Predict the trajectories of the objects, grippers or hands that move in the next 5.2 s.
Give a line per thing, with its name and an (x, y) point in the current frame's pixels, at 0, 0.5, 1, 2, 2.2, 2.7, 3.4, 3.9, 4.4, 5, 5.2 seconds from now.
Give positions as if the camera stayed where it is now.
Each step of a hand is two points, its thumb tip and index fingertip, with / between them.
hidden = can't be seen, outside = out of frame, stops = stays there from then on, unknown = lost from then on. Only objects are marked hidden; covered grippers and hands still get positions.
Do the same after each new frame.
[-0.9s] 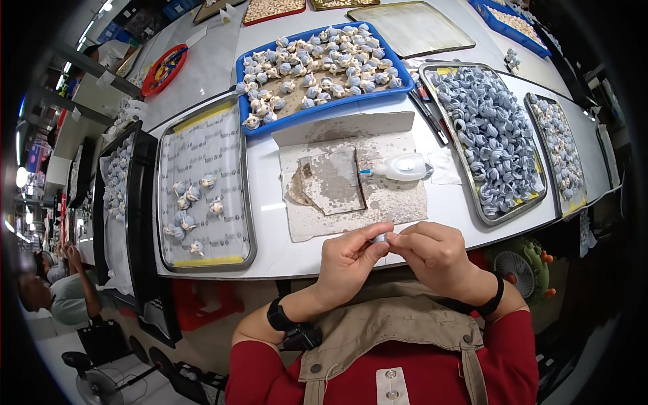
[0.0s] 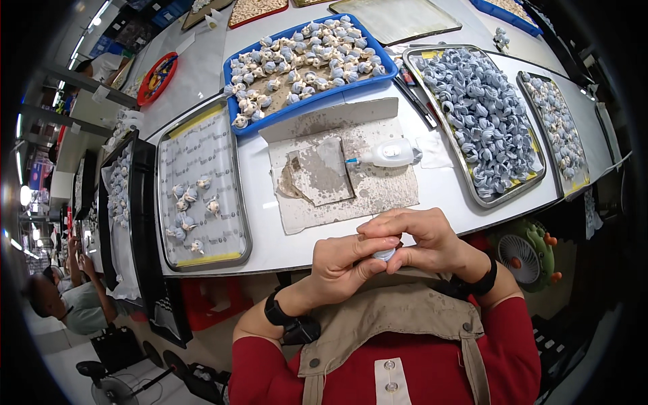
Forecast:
white glue bottle with blue tip: (390, 155) (390, 155) (390, 155) (428, 217) (422, 226) (418, 221) (378, 174) (371, 176) stops
small blue and cream figurine: (384, 252) hidden hidden (179, 253) stops
small blue and cream figurine: hidden hidden hidden (358, 222) (356, 225) (348, 225) (334, 220) (345, 216) (374, 231) (359, 232) (361, 237)
small blue-grey cap piece: hidden hidden hidden (412, 164) (412, 164) (412, 164) (418, 160) (421, 159) (378, 229) (366, 229) (367, 234)
left hand: (385, 265)/(393, 240) (313, 242)/(310, 225) (247, 117)/(242, 102) (369, 233)/(362, 207) (367, 237)/(360, 210) (363, 234)/(355, 209) (342, 228)/(340, 207) (352, 226)/(352, 202) (378, 236)/(378, 205) (369, 238)/(371, 214) (369, 242)/(374, 218)
right hand: (384, 272)/(368, 232) (374, 244)/(360, 212) (403, 184)/(398, 175) (423, 219)/(438, 203) (413, 230)/(431, 212) (410, 224)/(428, 206) (377, 180)/(392, 165) (427, 167)/(425, 144) (386, 238)/(381, 218) (378, 235)/(382, 229) (382, 237)/(385, 230)

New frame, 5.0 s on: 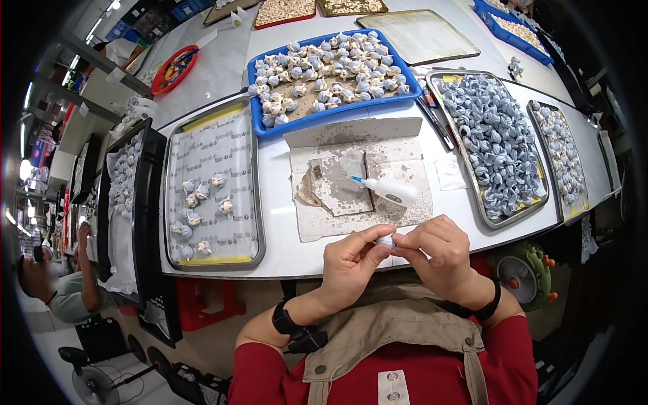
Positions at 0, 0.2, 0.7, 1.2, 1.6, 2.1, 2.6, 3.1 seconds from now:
white glue bottle with blue tip: (394, 190) (394, 190) (394, 190) (394, 190) (394, 190) (395, 191) (391, 189) (437, 236)
small blue and cream figurine: (385, 243) (388, 248) (416, 263) (424, 273) (239, 239) (229, 241) (219, 243) (219, 243)
small blue and cream figurine: hidden hidden hidden hidden hidden (284, 101) (362, 235) (368, 234)
small blue-grey cap piece: (386, 241) (388, 246) (409, 265) (417, 274) hidden hidden hidden hidden
left hand: (388, 250)/(390, 227) (389, 253)/(396, 231) (406, 278)/(415, 250) (414, 282)/(423, 265) (254, 235)/(244, 224) (290, 102)/(286, 89) (360, 236)/(362, 220) (376, 245)/(369, 219)
right hand: (397, 248)/(402, 243) (401, 250)/(406, 243) (408, 281)/(395, 237) (417, 284)/(407, 251) (412, 231)/(405, 207) (413, 189)/(418, 166) (393, 202)/(398, 178) (432, 243)/(445, 226)

